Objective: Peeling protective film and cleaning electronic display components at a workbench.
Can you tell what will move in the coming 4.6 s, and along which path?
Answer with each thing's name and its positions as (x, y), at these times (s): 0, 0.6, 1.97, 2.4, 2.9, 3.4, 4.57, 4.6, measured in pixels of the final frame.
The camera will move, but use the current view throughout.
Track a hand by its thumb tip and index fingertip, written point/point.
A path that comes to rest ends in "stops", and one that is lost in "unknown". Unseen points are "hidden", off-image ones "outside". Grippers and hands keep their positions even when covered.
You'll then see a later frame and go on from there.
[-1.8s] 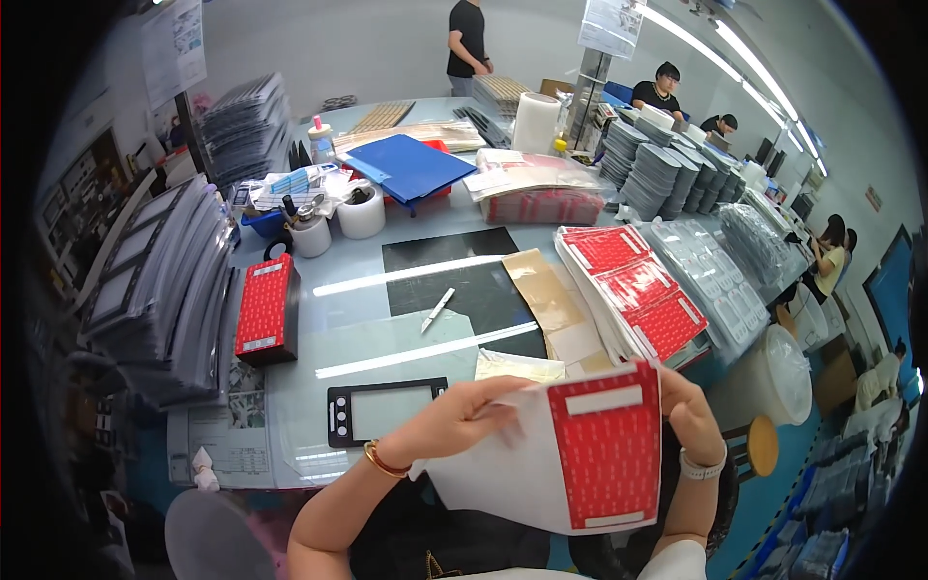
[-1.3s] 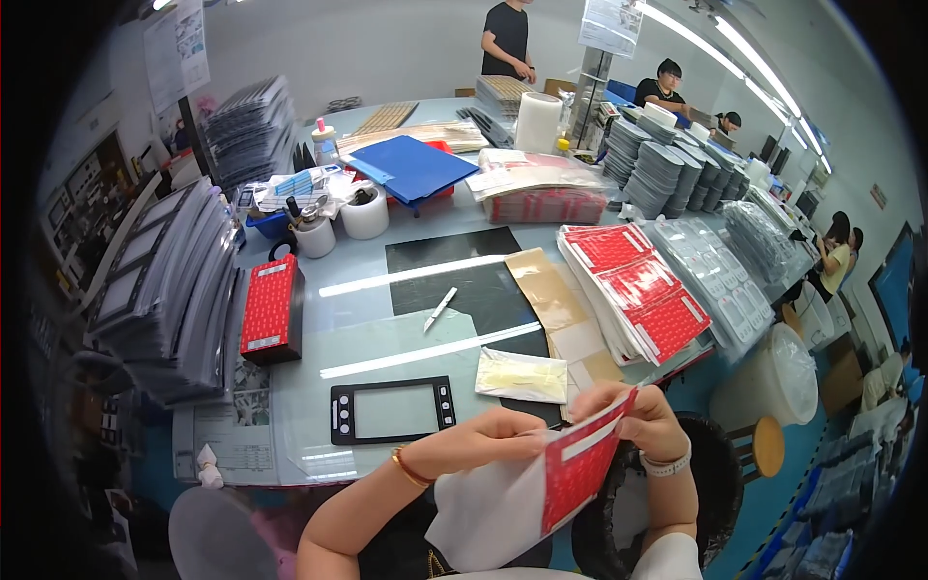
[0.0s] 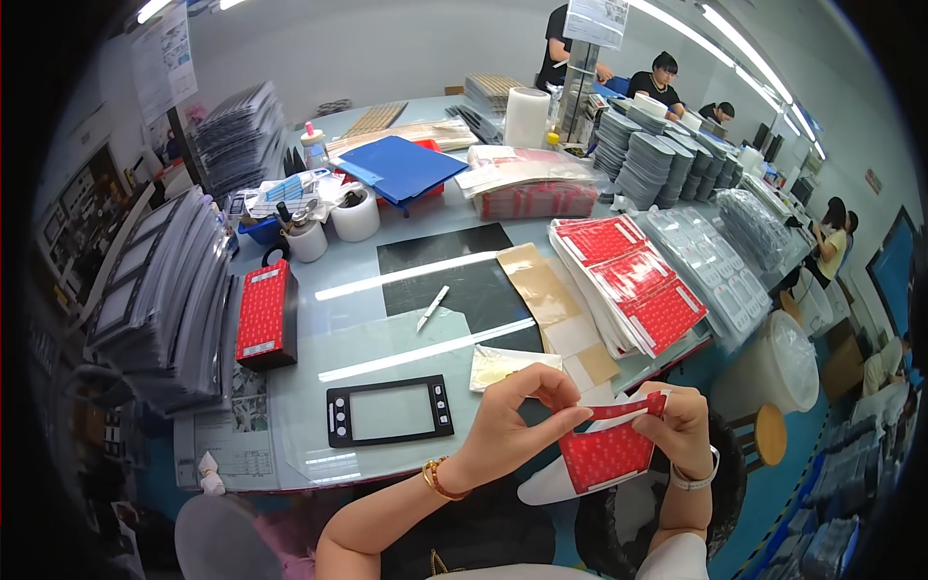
red adhesive sheet: (609, 447) (612, 459) (580, 395) (507, 395) (541, 351) (537, 330) (575, 369) (573, 367)
white backing sheet: (548, 483) (540, 489) (635, 500) stops
left hand: (583, 419)/(571, 401) (589, 425)/(582, 413) (560, 381)/(555, 369) (473, 381)/(466, 366) (420, 452)/(402, 371) (432, 443)/(418, 370) (569, 315)/(586, 275) (566, 317)/(585, 281)
right hand: (631, 423)/(629, 419) (686, 394)/(647, 410) (697, 393)/(699, 385) (559, 369)/(570, 358) (585, 323)/(593, 319) (598, 295)/(599, 283) (632, 316)/(622, 299) (629, 320)/(618, 300)

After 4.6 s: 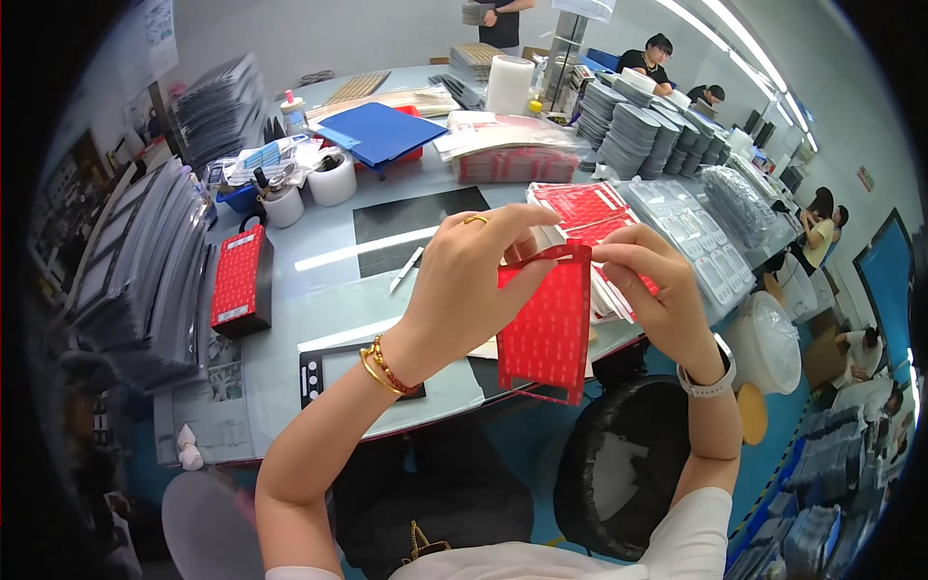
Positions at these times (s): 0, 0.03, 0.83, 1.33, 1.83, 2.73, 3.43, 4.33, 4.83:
red adhesive sheet: (547, 325) (544, 323) (511, 309) (642, 152) (596, 247) stops
long tan release paper strip: (520, 267) (520, 267) (520, 267) (520, 267) (520, 267) (531, 283) (535, 288) stops
stack of tan release sheets: (549, 341) (549, 341) (549, 341) (549, 341) (549, 341) (541, 320) (543, 314) (539, 301) (543, 298)
white and yellow wipe packet: (484, 334) (484, 334) (484, 334) (484, 334) (484, 334) (488, 334) (467, 312) stops
left hand: (539, 267)/(556, 224) (537, 269)/(555, 230) (511, 266)/(517, 208) (430, 268)/(418, 221) (347, 343)/(337, 304) (530, 360)/(534, 325) (527, 394)/(541, 377) (540, 388)/(550, 377) (532, 382)/(539, 373)
right hand: (606, 271)/(595, 253) (603, 275)/(591, 254) (554, 241)/(561, 230) (681, 125)/(686, 124) (629, 283)/(633, 275) (562, 371)/(576, 327) (566, 375)/(574, 334) (573, 363)/(571, 349) (570, 370)/(570, 346)

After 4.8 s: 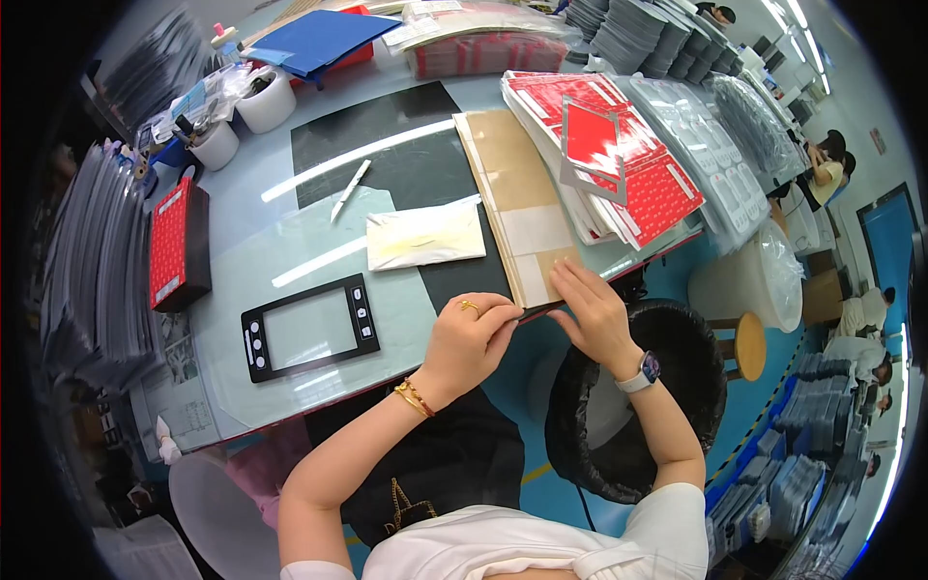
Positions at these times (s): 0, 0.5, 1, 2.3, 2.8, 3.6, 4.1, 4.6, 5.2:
long tan release paper strip: (518, 203) (522, 213) (500, 204) (552, 211) (546, 210) (531, 210) (523, 206) stops
left hand: (510, 323)/(518, 313) (529, 278)/(536, 284) (529, 289)/(538, 284) (541, 263)/(534, 289) (540, 260)/(532, 286) (529, 257)/(526, 291) (540, 286)/(542, 282) (533, 290)/(539, 276) (529, 290)/(535, 272)
right hand: (559, 303)/(559, 275) (557, 318)/(556, 298) (547, 283)/(552, 268) (565, 288)/(571, 284) (567, 288)/(573, 284) (575, 284)/(579, 277) (553, 274)/(555, 263) (545, 276)/(542, 266) (544, 273)/(547, 264)

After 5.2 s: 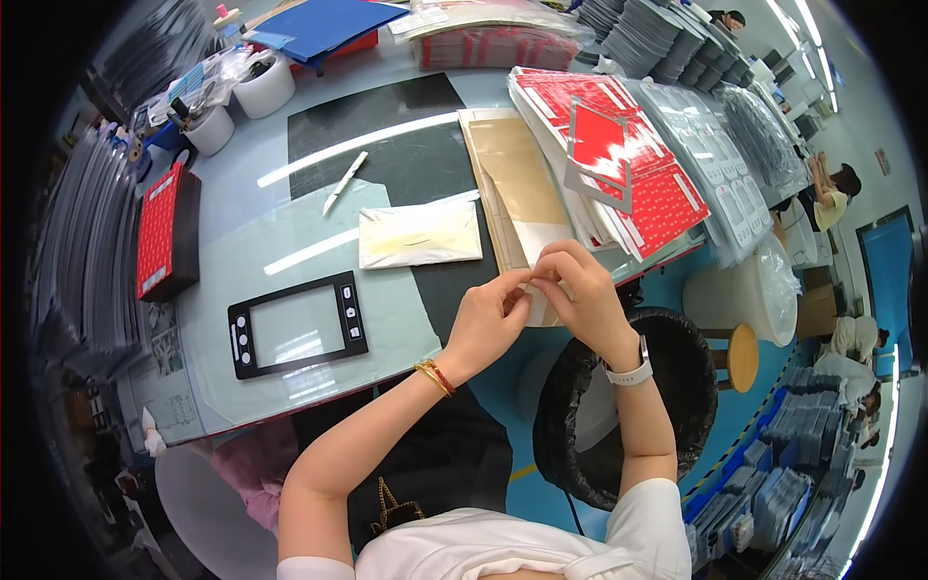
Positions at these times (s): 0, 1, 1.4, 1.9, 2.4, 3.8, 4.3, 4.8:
long tan release paper strip: (525, 210) (463, 286) (411, 347) (414, 438) (413, 431) (432, 426) (434, 425) (429, 407)
left hand: (525, 297)/(532, 277) (419, 297)/(415, 279) (375, 314)/(387, 303) (389, 362)/(397, 367) (395, 372)/(408, 377) (423, 404)/(424, 398) (422, 403)/(422, 398) (416, 387)/(415, 381)
right hand: (542, 280)/(546, 272) (466, 276)/(483, 267) (436, 299)/(441, 282) (428, 353)/(440, 369) (420, 359)/(424, 369) (451, 386)/(450, 393) (444, 395)/(446, 403) (443, 375)/(436, 361)

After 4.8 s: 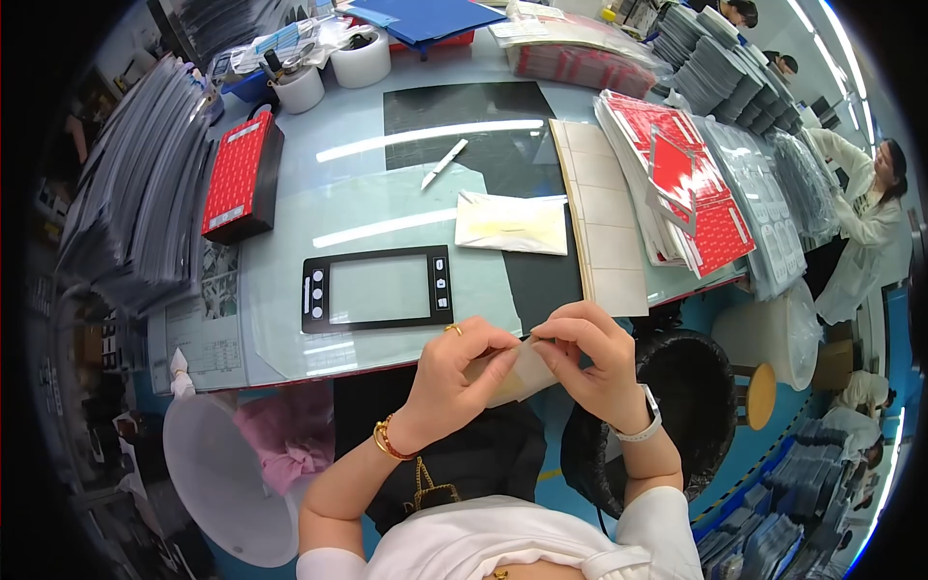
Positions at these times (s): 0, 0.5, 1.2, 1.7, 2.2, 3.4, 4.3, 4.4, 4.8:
left hand: (510, 357)/(510, 351) (510, 355)/(517, 348) (509, 344)/(511, 338) (511, 348)/(516, 340) (514, 351)/(516, 343) (520, 375)/(526, 371) (509, 350)/(512, 344) (508, 346)/(512, 342) (504, 339)/(507, 335)
right hand: (540, 347)/(541, 332) (532, 354)/(541, 340) (541, 349)/(533, 328) (534, 339)/(539, 323) (535, 349)/(538, 333) (535, 361)/(530, 371) (542, 349)/(534, 335) (540, 350)/(533, 332) (541, 357)/(539, 346)

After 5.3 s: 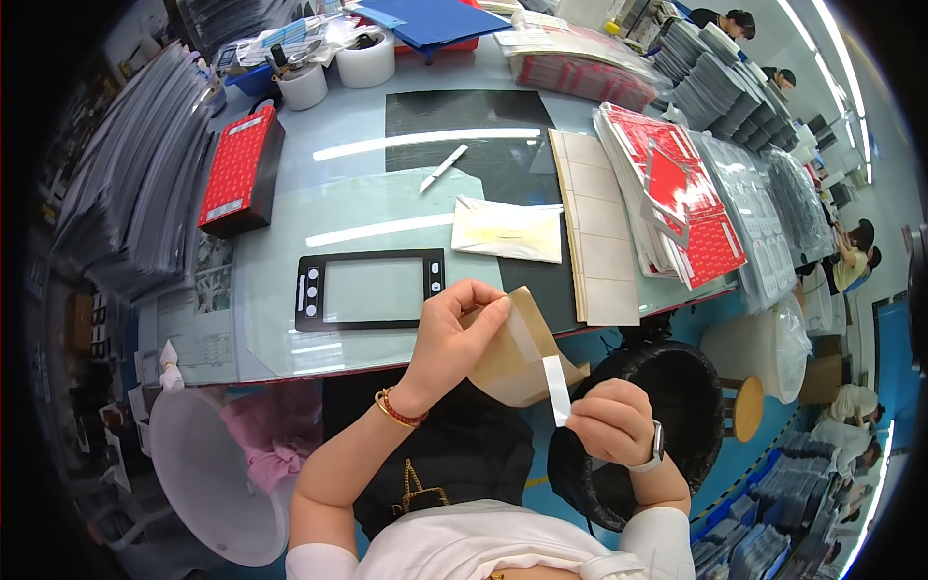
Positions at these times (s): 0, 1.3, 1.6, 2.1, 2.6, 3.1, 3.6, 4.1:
long tan release paper strip: (519, 355) (540, 225) stops
small white film strip: (557, 389) (560, 302) (538, 301) (438, 291) (422, 306) (423, 357) (425, 358) (448, 295)
left hand: (504, 304)/(504, 309) (458, 142)/(449, 128) (380, 206)/(374, 193) (433, 341)/(402, 264) (424, 356)/(432, 344) (379, 343)/(433, 344) (388, 345)/(431, 345) (428, 366)/(427, 351)
right hand: (568, 424)/(567, 417) (576, 293)/(581, 276) (551, 294)/(555, 277) (447, 278)/(450, 258) (456, 325)/(446, 311) (459, 393)/(432, 383) (462, 395)/(432, 384) (463, 286)/(463, 272)

